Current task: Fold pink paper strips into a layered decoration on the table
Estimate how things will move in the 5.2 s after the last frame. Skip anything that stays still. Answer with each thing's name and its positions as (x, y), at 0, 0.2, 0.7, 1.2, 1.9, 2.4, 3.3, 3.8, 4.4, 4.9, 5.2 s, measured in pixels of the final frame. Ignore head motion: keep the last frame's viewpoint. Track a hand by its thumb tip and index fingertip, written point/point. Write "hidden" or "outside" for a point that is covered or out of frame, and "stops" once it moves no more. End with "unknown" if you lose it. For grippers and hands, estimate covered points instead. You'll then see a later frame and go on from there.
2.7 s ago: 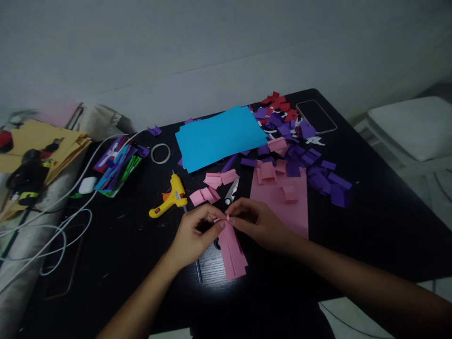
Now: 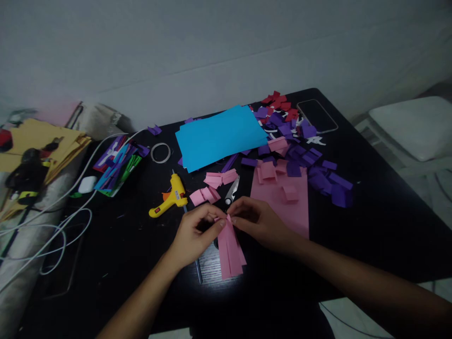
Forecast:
bundle of folded pink paper strips: (230, 249) (229, 248) (227, 251) (225, 243) (228, 248) (233, 249) (230, 249) (232, 250) (231, 251) (235, 254) (236, 258)
left hand: (240, 223)/(241, 224) (240, 223)/(241, 224) (242, 226)/(241, 224) (242, 227)/(240, 224) (242, 228)/(241, 226) (240, 227)/(242, 226) (241, 227)/(239, 225) (244, 230)/(242, 227) (245, 231)/(243, 231) (246, 234)/(243, 235) (245, 235)/(244, 235)
right hand: (245, 225)/(244, 220) (245, 226)/(243, 220) (249, 237)/(237, 234) (247, 237)/(243, 228) (248, 233)/(242, 230) (245, 232)/(244, 228) (247, 231)/(238, 229) (247, 231)/(240, 231) (246, 234)/(240, 232) (245, 237)/(241, 234) (247, 233)/(239, 238)

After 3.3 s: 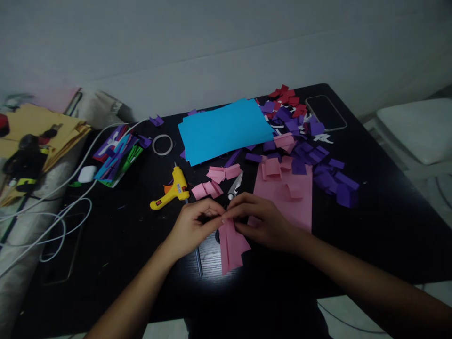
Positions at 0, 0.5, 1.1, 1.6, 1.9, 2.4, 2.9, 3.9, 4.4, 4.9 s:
bundle of folded pink paper strips: (232, 244) (233, 245) (232, 245) (236, 248) (237, 252) (240, 251) (230, 238) (229, 236) (227, 241) (232, 259)
left hand: (242, 222)/(241, 220) (245, 226)/(244, 223) (246, 226)/(245, 226) (248, 229)/(244, 230) (247, 230)/(245, 230) (248, 232)/(244, 230) (243, 222)/(242, 221) (241, 225)/(242, 224) (245, 226)/(243, 230) (245, 229)/(241, 235)
right hand: (249, 226)/(240, 224) (249, 227)/(242, 226) (247, 229)/(242, 227) (246, 232)/(243, 229) (249, 228)/(241, 233) (247, 230)/(243, 233) (246, 234)/(245, 227) stops

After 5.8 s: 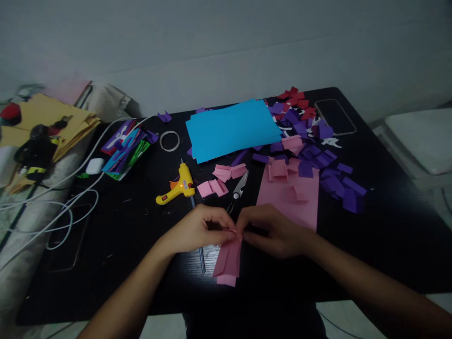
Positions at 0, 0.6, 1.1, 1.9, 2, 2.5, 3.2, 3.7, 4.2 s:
bundle of folded pink paper strips: (229, 258) (234, 258) (230, 245) (234, 247) (233, 247) (232, 246) (231, 249) (235, 239) (237, 237)
left hand: (251, 241)/(251, 239) (250, 231)/(248, 231) (245, 221)/(248, 220) (247, 221)/(249, 223) (247, 221)/(249, 222) (246, 220)/(249, 220) (249, 223)/(244, 217) (246, 223)/(244, 220) (246, 218)/(247, 222)
right hand: (260, 239)/(255, 244) (257, 238)/(248, 229) (253, 229)/(252, 219) (252, 224)/(250, 216) (252, 224)/(250, 216) (251, 222)/(249, 216) (256, 234)/(248, 228) (257, 230)/(253, 225) (258, 226)/(254, 220)

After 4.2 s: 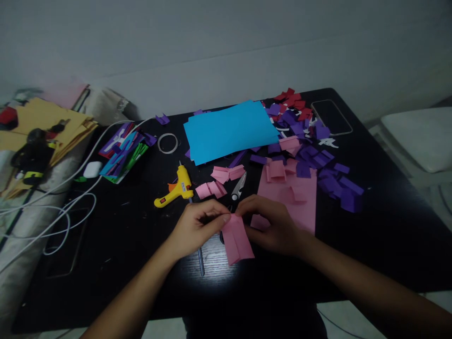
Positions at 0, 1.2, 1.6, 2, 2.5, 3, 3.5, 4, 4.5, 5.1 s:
bundle of folded pink paper strips: (236, 239) (234, 234) (237, 240) (239, 239) (237, 250) (236, 245) (230, 242) (230, 245) (231, 245) (229, 241)
left hand: (245, 220)/(246, 223) (243, 219)/(244, 224) (247, 222)/(247, 227) (248, 223)/(247, 230) (249, 228)/(247, 236) (249, 224)/(248, 224) (250, 225)/(249, 224) (249, 224)/(246, 221) stops

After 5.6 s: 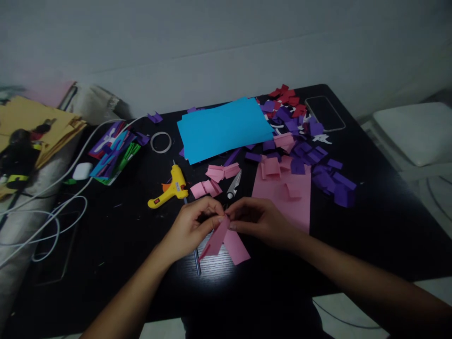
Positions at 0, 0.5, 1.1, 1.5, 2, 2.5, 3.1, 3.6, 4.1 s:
bundle of folded pink paper strips: (226, 239) (226, 233) (227, 233) (230, 241) (228, 235) (231, 236) (228, 243) (234, 258) (230, 263)
left hand: (239, 219)/(239, 221) (239, 217)/(238, 218) (243, 219)/(239, 219) (243, 223)/(239, 217) (239, 222)/(242, 228) (237, 222)/(241, 228) (244, 229)/(241, 234) (243, 230)/(244, 232) (245, 241)/(246, 239)
right hand: (243, 232)/(241, 220) (244, 227)/(245, 226) (244, 229)/(247, 222) (247, 231)/(245, 226) (247, 234)/(248, 227) (248, 232)/(248, 227) (247, 234)/(245, 227) (251, 224)/(250, 223) (251, 238)/(247, 243)

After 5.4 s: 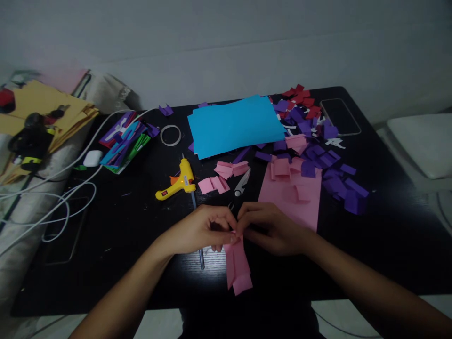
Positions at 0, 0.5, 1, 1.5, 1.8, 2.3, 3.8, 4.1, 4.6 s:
bundle of folded pink paper strips: (237, 262) (239, 259) (238, 255) (242, 249) (241, 242) stops
left hand: (252, 242)/(252, 238) (254, 240)/(251, 240) (254, 236)/(249, 237) (250, 230)/(249, 229) (246, 222)/(247, 222) (247, 216)/(246, 223) (246, 223)/(248, 226) stops
right hand: (258, 234)/(254, 244) (260, 232)/(255, 241) (260, 230)/(254, 238) (261, 226)/(255, 233) (261, 221)/(255, 227) stops

